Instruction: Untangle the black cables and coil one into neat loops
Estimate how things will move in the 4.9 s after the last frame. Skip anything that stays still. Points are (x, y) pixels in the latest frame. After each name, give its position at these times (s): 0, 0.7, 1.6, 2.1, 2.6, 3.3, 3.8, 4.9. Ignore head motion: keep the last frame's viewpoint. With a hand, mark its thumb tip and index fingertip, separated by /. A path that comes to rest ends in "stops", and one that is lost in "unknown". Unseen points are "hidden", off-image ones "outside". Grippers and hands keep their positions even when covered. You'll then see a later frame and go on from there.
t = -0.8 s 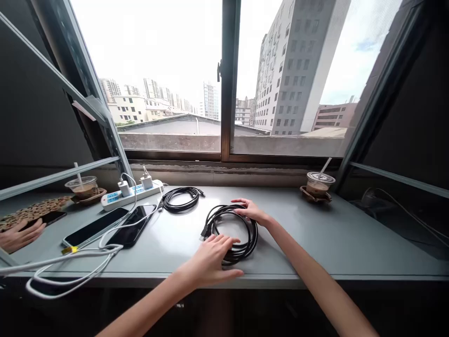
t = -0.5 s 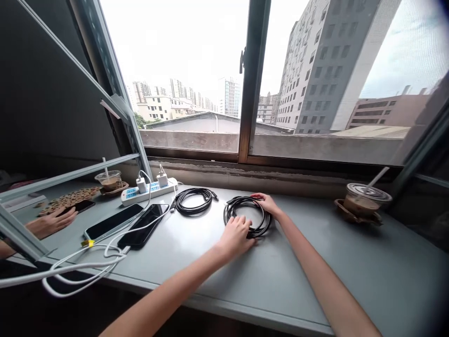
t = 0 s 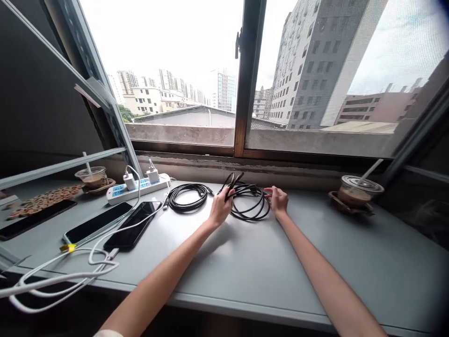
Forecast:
black HDMI cable: (251, 203) (240, 206) (242, 206) (252, 200) (254, 200) (257, 200) (261, 189) (275, 208)
black HDMI cable: (243, 197) (235, 206) (229, 196) (224, 190) (214, 188) (217, 196) (220, 187) (223, 196)
left hand: (234, 193)/(235, 195) (257, 238)/(246, 217) (226, 184)/(221, 193) (199, 169)/(208, 176) (186, 168)/(199, 178) (214, 178)/(217, 188) (202, 175)/(207, 183) (207, 176)/(212, 185)
right hand: (274, 185)/(265, 189) (255, 205)/(255, 202) (252, 195)/(249, 193) (275, 188)/(275, 182) (297, 184)/(299, 183) (218, 231)/(214, 218) (269, 179)/(260, 182) (226, 224)/(227, 218)

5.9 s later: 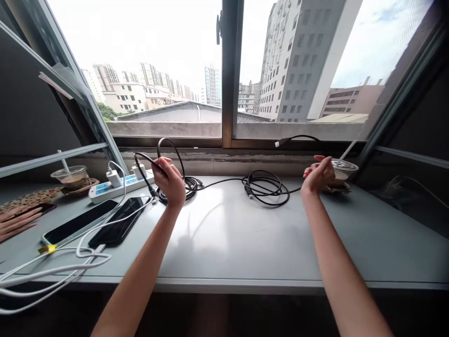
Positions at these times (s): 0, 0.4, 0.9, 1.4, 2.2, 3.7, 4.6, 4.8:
black HDMI cable: (275, 185) (265, 200) (253, 207) (252, 199) (251, 197) (260, 176) (255, 192) (248, 189)
black HDMI cable: (184, 173) (199, 178) (208, 189) (218, 181) (218, 165) (239, 139) (222, 170) (218, 171)
left hand: (161, 158)/(172, 163) (209, 166)/(205, 169) (226, 174)/(228, 153) (235, 193)/(236, 184) (228, 149)/(228, 152) (252, 139)/(249, 142) (255, 164)/(254, 165) (250, 158)/(247, 163)
right hand: (327, 156)/(310, 159) (274, 198)/(268, 202) (268, 195)/(271, 191) (272, 173)/(267, 171) (270, 176)/(263, 174) (256, 116)/(249, 119) (270, 161)/(269, 155) (261, 158)/(254, 152)

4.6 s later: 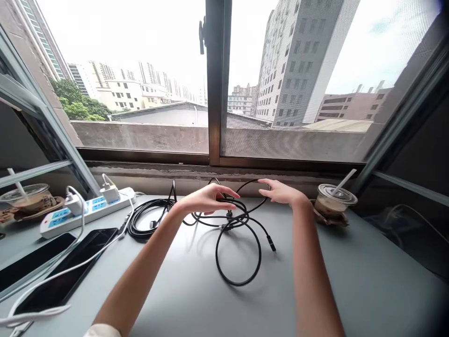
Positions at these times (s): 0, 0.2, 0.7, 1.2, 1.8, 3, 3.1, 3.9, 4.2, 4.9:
black HDMI cable: (240, 234) (230, 237) (223, 234) (224, 241) (232, 225) (254, 233) (259, 235) (253, 238) (251, 233) (262, 223)
black HDMI cable: (200, 211) (194, 210) (181, 209) (178, 207) (185, 207) (178, 202) (174, 197) (160, 214) (149, 201) (186, 207)
left hand: (239, 209)/(240, 201) (234, 197)/(232, 199) (229, 189)/(229, 185) (230, 187)/(230, 189) (227, 170)/(225, 175) (203, 169)/(198, 171) (186, 161)/(182, 163) (173, 247)/(179, 237) (158, 194)/(157, 191) (189, 198)/(188, 194)
right hand: (261, 191)/(259, 181) (247, 199)/(240, 188) (221, 219)/(220, 210) (222, 209)/(230, 209) (236, 188)/(229, 182) (264, 194)/(253, 190) (269, 201)/(261, 200) (254, 226)/(248, 209) (248, 217)/(242, 204) (264, 198)/(259, 200)

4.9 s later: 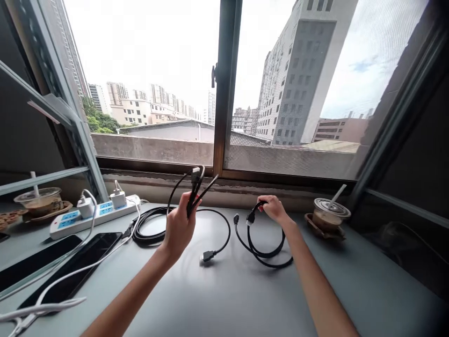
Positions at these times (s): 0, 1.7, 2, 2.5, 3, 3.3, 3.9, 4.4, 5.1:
black HDMI cable: (265, 236) hidden (274, 222) (237, 213) (231, 201) (240, 207) (246, 197) (228, 193) (217, 218)
black HDMI cable: (198, 211) (135, 199) (157, 222) (150, 219) stops
left hand: (199, 205)/(198, 201) (179, 209)/(176, 206) (177, 228)/(173, 224) (251, 177)/(253, 201) (170, 157)/(187, 155) (168, 155)/(172, 170) (213, 167)/(205, 175) (148, 152)/(145, 166) (201, 164)/(190, 176)

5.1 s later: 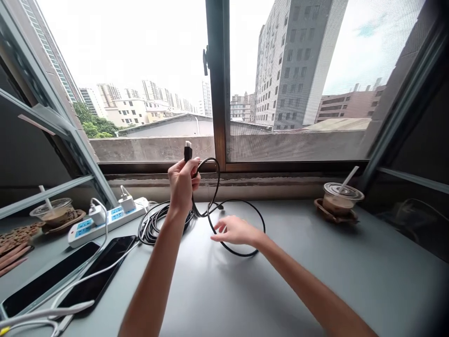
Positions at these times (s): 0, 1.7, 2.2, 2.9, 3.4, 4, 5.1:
black HDMI cable: (224, 213) (255, 245) (253, 228) (217, 171) (257, 170) (258, 187) (251, 215)
left hand: (201, 160)/(191, 173) (229, 188)/(217, 176) (221, 175)/(226, 188) (201, 153)/(211, 159) (275, 220)/(275, 214) (261, 200)/(249, 215) (222, 177)/(216, 192)
right hand: (215, 236)/(215, 233) (346, 156)/(368, 159) (304, 161)/(311, 161) (256, 178)/(245, 175) (288, 149)/(257, 161) (279, 168)/(275, 169) (261, 173)/(261, 179)

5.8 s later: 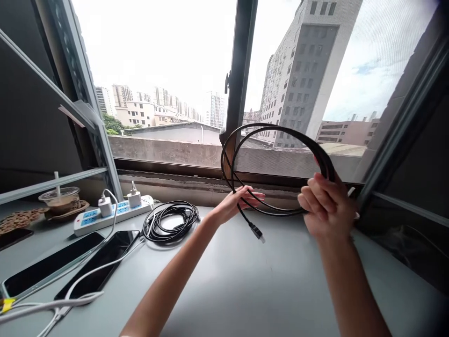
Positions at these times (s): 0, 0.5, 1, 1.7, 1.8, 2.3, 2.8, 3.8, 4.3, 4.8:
black HDMI cable: (274, 173) (255, 186) (239, 192) (239, 184) (239, 183) (230, 202) (263, 195) (299, 202) (277, 203) (229, 199)
left hand: (251, 185)/(256, 192) (231, 163)/(229, 171) (216, 157)/(217, 177) (209, 150)/(207, 169) (205, 149)/(203, 166) (245, 168)/(242, 179) (233, 165)/(236, 177) (246, 178)/(234, 166) (251, 187)/(261, 183) (225, 161)/(231, 166)
right hand: (313, 173)/(315, 169) (285, 175)/(293, 168) (276, 160)/(270, 164) (264, 163)/(269, 154) (263, 163)/(275, 150) (233, 181)/(233, 185) (290, 166)/(293, 167) (405, 164)/(403, 194) (347, 154)/(332, 178) (250, 175)/(238, 172)

